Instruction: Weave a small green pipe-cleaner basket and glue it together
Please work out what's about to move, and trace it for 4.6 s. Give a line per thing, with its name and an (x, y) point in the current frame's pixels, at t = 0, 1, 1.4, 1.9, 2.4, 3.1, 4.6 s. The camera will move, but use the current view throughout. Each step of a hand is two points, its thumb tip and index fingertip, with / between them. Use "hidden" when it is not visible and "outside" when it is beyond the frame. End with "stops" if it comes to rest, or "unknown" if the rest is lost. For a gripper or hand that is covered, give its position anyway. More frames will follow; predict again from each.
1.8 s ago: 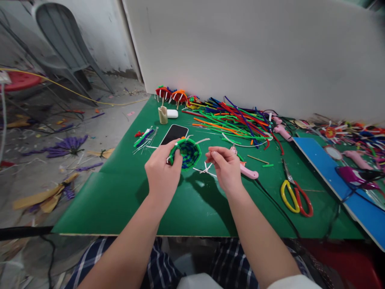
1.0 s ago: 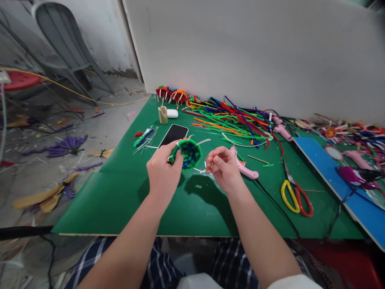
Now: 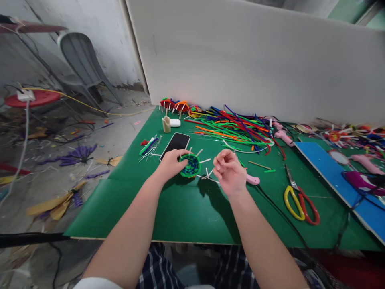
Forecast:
green woven pipe-cleaner basket: (190, 165) (187, 175) (187, 176) (190, 173) (190, 182) (189, 186) (191, 181)
left hand: (186, 161)/(193, 155) (180, 172)/(184, 160) (179, 174)/(183, 160) (185, 172)/(185, 160) (174, 167)/(181, 159) (185, 175)/(185, 175) (185, 151)/(185, 141)
right hand: (225, 164)/(226, 157) (220, 158)/(219, 156) (209, 161)/(210, 160) (193, 172)/(192, 173) (194, 174)/(193, 179) (191, 179)/(194, 183) (196, 173)/(196, 178)

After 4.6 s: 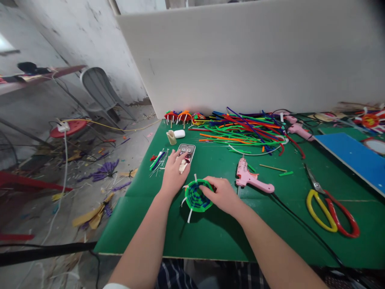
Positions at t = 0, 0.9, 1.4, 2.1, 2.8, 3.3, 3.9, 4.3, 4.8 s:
green woven pipe-cleaner basket: (198, 196) (203, 183) (207, 179) (208, 179) (207, 181) stops
left hand: (190, 164)/(189, 154) (192, 184)/(199, 175) (188, 169)/(183, 157) (182, 165)/(179, 154) (187, 165)/(181, 154) (189, 166)/(182, 154) (185, 164)/(180, 153) (186, 164)/(180, 154) (188, 175)/(193, 169)
right hand: (202, 187)/(203, 192) (209, 177)/(207, 172) (213, 172)/(211, 171) (214, 172)/(212, 171) (211, 174)/(210, 173) stops

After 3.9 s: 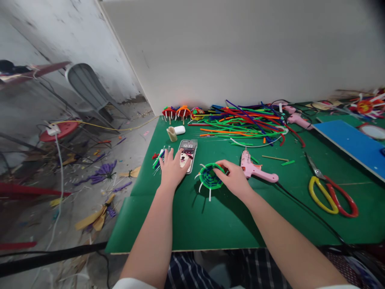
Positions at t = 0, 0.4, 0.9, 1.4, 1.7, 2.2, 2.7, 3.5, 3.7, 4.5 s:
green woven pipe-cleaner basket: (211, 176) (210, 178) (210, 177) (208, 178) (207, 179) (208, 180) (207, 180) (209, 177) (209, 179) (202, 167)
left hand: (189, 160)/(182, 149) (189, 160)/(182, 150) (194, 171)/(198, 164) (202, 171)/(202, 168) (200, 171)/(201, 169) (201, 171)/(202, 171) (201, 172)/(201, 172) (202, 179)/(205, 170) (205, 179)/(207, 171) (201, 168)/(202, 166)
right hand: (215, 169)/(213, 168) (214, 171)/(212, 170) (215, 170)/(212, 168) (213, 171)/(211, 164) (212, 172)/(210, 164) (213, 172)/(209, 169) (212, 174)/(208, 170) (215, 170)/(212, 166) (213, 172)/(210, 167) (254, 177)/(254, 169)

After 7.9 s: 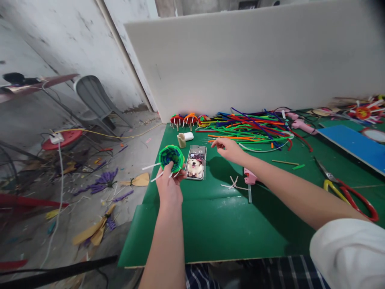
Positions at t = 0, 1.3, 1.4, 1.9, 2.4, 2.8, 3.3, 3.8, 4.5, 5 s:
green woven pipe-cleaner basket: (171, 159) (171, 160) (173, 160) (177, 160) (196, 163) (222, 176) (224, 180) stops
pink hot glue gun: (251, 177) (251, 177) (251, 177) (258, 176) (289, 166) (257, 199) (257, 199) (254, 199) stops
left hand: (173, 162)/(176, 161) (174, 162)/(176, 161) (175, 162)/(176, 162) (179, 163)/(179, 162) (194, 163)/(194, 162) (216, 175)/(217, 171) (218, 180)/(221, 169) stops
right hand: (220, 149)/(212, 149) (270, 177)/(265, 172) (267, 189)/(264, 175) (260, 182)/(260, 172) (265, 184)/(262, 176) (250, 211)/(249, 198) (251, 207)/(252, 199) (248, 208)/(251, 200) stops

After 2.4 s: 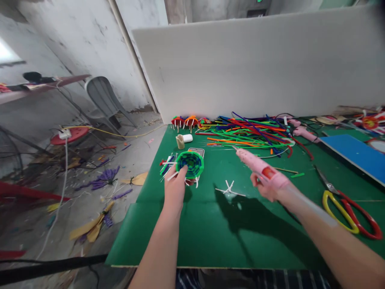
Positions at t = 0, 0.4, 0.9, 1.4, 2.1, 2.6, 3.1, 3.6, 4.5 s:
green woven pipe-cleaner basket: (190, 165) (215, 179) (217, 184) stops
pink hot glue gun: (263, 171) (240, 205) (240, 206) (238, 206) stops
left hand: (188, 165)/(188, 164) (209, 178)/(211, 174) (210, 183)/(215, 173) stops
right hand: (257, 190)/(256, 182) (241, 217)/(241, 204) (242, 214)/(245, 205) (240, 214)/(244, 206) stops

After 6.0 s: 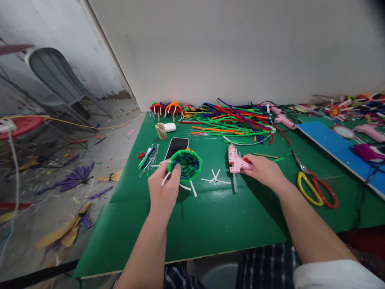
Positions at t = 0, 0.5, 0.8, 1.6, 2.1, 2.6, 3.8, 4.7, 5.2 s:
green woven pipe-cleaner basket: (186, 165) (187, 164) (191, 163) (196, 163) (208, 171) (211, 175) (212, 175) (210, 175) (208, 176)
pink hot glue gun: (238, 162) (240, 164) (256, 174) stops
short white strip: (217, 175) (217, 175) (215, 177) (213, 174) (224, 155) (215, 161) (213, 162) (210, 162) (210, 166)
left hand: (180, 166)/(178, 175) (182, 164)/(181, 173) (186, 163)/(186, 171) (190, 163)/(187, 173) (202, 169)/(203, 174) (205, 172)/(207, 176) (205, 173)/(207, 175) (203, 173)/(205, 175) (201, 174)/(204, 166)
right hand: (241, 169)/(244, 163) (244, 163)/(245, 161) (217, 173)/(218, 171) (218, 172)/(210, 168) (225, 154)/(222, 150) (218, 161)/(217, 158) (218, 162)/(215, 154) (218, 163)/(213, 156) (214, 168)/(210, 159)

